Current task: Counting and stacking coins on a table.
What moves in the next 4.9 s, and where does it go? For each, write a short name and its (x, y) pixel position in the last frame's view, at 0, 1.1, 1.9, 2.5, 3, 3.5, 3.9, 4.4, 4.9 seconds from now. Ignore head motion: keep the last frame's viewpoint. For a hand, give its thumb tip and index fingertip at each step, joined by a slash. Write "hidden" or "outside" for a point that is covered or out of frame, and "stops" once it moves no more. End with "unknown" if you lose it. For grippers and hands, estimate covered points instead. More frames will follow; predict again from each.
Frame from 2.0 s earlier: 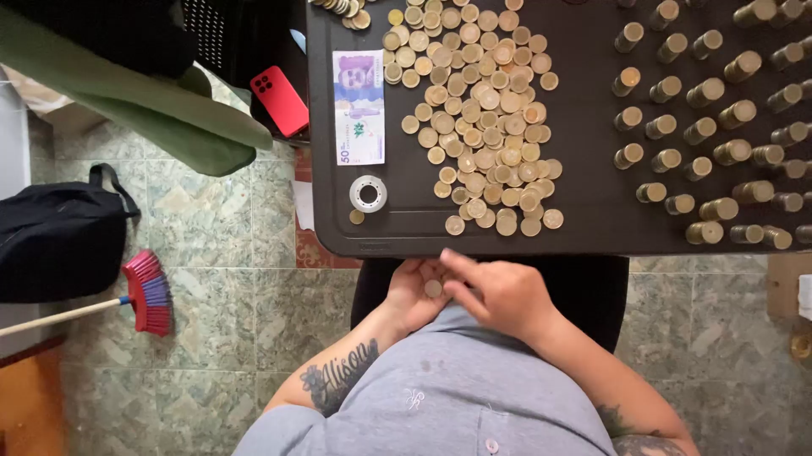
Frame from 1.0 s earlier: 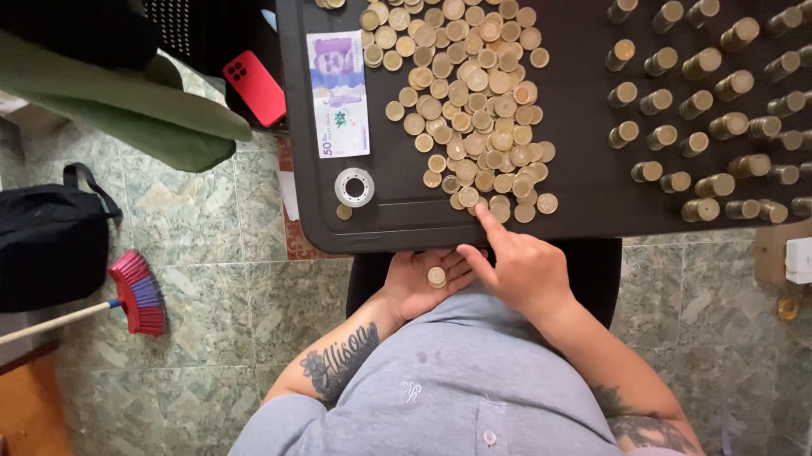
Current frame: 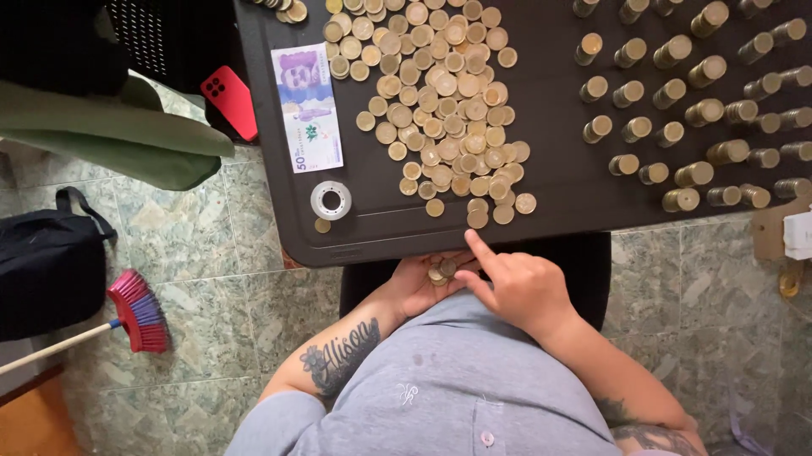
left hand: (436, 237)/(469, 239) (431, 238)/(457, 241) (437, 240)/(466, 244) (437, 238)/(471, 243) (454, 256)/(470, 252) (450, 249)/(472, 256) (448, 249)/(471, 256) stops
right hand: (461, 276)/(468, 232) (441, 251)/(437, 214) (473, 237)/(472, 227) (474, 265)/(483, 236) (478, 251)/(494, 211) (505, 238)/(520, 204) (482, 253)/(495, 209) (483, 284)/(483, 260) (473, 223)/(474, 200)

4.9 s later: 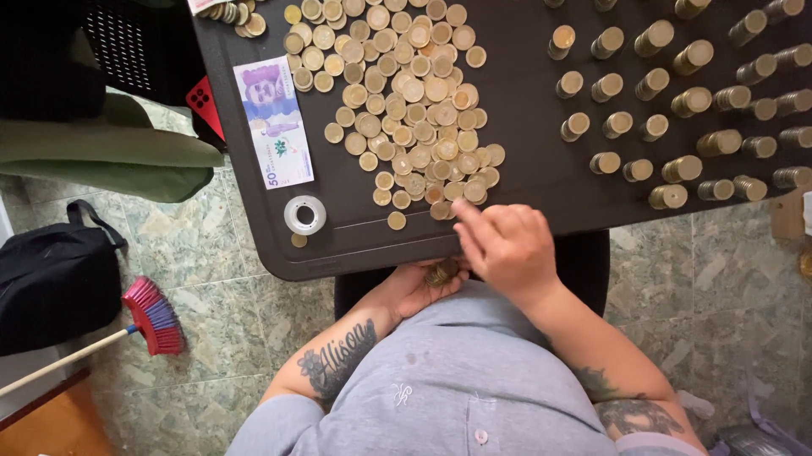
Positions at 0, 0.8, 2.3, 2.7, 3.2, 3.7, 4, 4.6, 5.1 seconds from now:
small stack of coins: (441, 272) (438, 277) (500, 258) (494, 224) (517, 189) (509, 194) (511, 185) (515, 194) (519, 191)
left hand: (444, 252)/(462, 256) (439, 251)/(460, 257) (488, 192)/(526, 222) (485, 183)/(515, 181) (531, 195)/(534, 167) (517, 198)/(508, 197) (510, 178)/(510, 180) (513, 192)/(500, 188) (510, 178)/(497, 196)
right hand: (459, 227)/(457, 204) (462, 293)/(462, 281) (511, 246)/(526, 229) (492, 254)/(515, 215) (528, 203)/(553, 182) (614, 160)/(514, 149) (615, 158)/(512, 150) (604, 158)/(512, 153) (603, 156)/(512, 153)

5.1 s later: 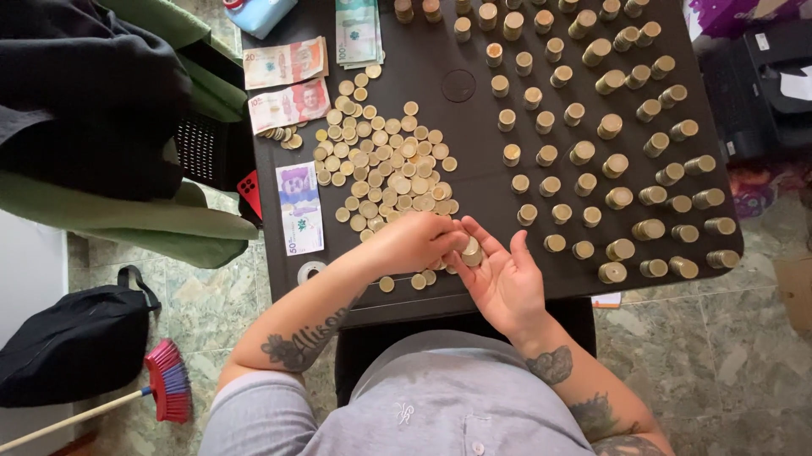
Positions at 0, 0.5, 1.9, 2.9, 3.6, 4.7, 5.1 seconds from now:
small stack of coins: (469, 250) (469, 248) (472, 259) (472, 255) (478, 260) (447, 261) (444, 257)
left hand: (461, 239)/(456, 254) (458, 230)/(461, 245) (472, 243)/(475, 245) (474, 238)/(474, 236) (466, 249)/(483, 245) (441, 235)/(453, 249) (432, 229)/(453, 229)
right hand: (524, 226)/(464, 223) (524, 226)/(464, 221) (516, 230)/(462, 223) (514, 229)/(461, 219) (514, 228)/(463, 219) (452, 235)/(440, 230) (429, 261)/(428, 242)

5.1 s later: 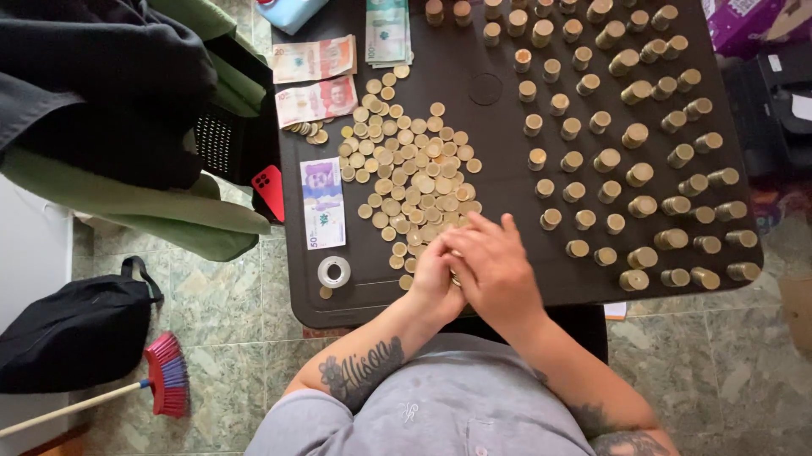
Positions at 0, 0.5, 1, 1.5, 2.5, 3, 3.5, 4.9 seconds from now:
small stack of coins: (460, 255) (458, 250) (460, 240) (459, 233) (470, 224) hidden hidden (473, 36)
green banknotes: (387, 28) (387, 28) (387, 28) (387, 28) (387, 28) (387, 28) (387, 28) outside
left hand: (447, 227)/(469, 228) (445, 223)/(464, 235) (445, 223)/(464, 219) (442, 224)/(462, 217) (481, 230)/(481, 206) (475, 65)/(471, 57) (462, 46)/(465, 44) (395, 29)/(393, 20)
right hand: (449, 258)/(449, 239) (460, 269)/(465, 258) (455, 252)/(457, 230) (454, 242)/(464, 225) (472, 231)/(493, 209) (471, 246)/(490, 210) (494, 244)/(500, 227) (435, 79)/(423, 44)

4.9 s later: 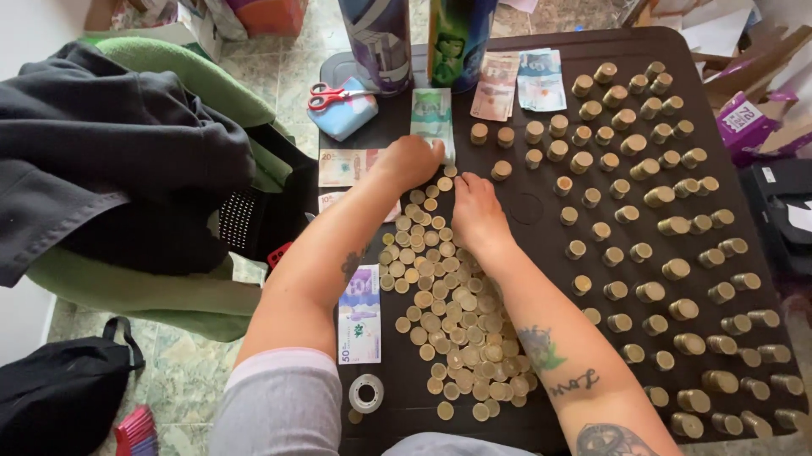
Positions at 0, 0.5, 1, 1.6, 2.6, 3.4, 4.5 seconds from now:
pile of loose coins: (454, 304) (456, 314) (456, 316) (464, 328) (459, 342) (469, 360) (467, 353)
green banknotes: (433, 124) (435, 124) (427, 139) (434, 168) stops
left hand: (430, 155)/(429, 147) (428, 161)/(428, 145) (427, 185)/(428, 161) (449, 277)/(422, 233) (451, 275)/(433, 235) (466, 274)/(446, 234) (473, 350)/(477, 319)
right hand: (467, 209)/(458, 177) (424, 211)/(412, 188) (428, 247)/(411, 234) (471, 265)/(476, 233) (455, 268)/(453, 234) (491, 287)/(495, 249) (512, 412)/(512, 381)

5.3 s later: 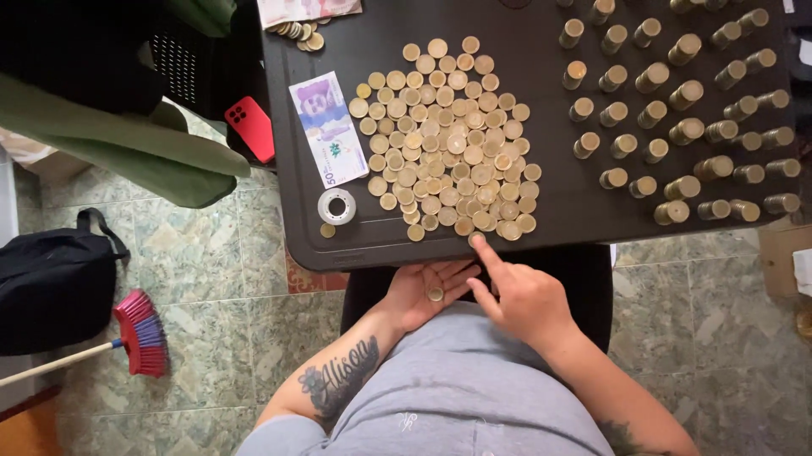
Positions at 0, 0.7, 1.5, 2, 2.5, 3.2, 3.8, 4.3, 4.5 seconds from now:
handful of coins: (435, 293) (421, 302) (417, 293) (422, 290) (419, 294) (425, 288) (429, 289) (435, 292) (443, 289)
left hand: (429, 249)/(463, 248) (410, 266)/(430, 268) (414, 263)/(435, 265) (414, 266)/(433, 263) (413, 263)/(433, 263) (421, 261)/(449, 266) (421, 263)/(447, 265) (431, 265)/(460, 271) (440, 259)/(465, 263)
right hand: (472, 282)/(475, 236) (410, 296)/(409, 243) (405, 276)/(411, 229) (405, 262)/(412, 213) (397, 276)/(400, 232) (447, 286)/(454, 239) (438, 292)/(439, 243) (469, 270)/(485, 223) (462, 282)/(472, 238)

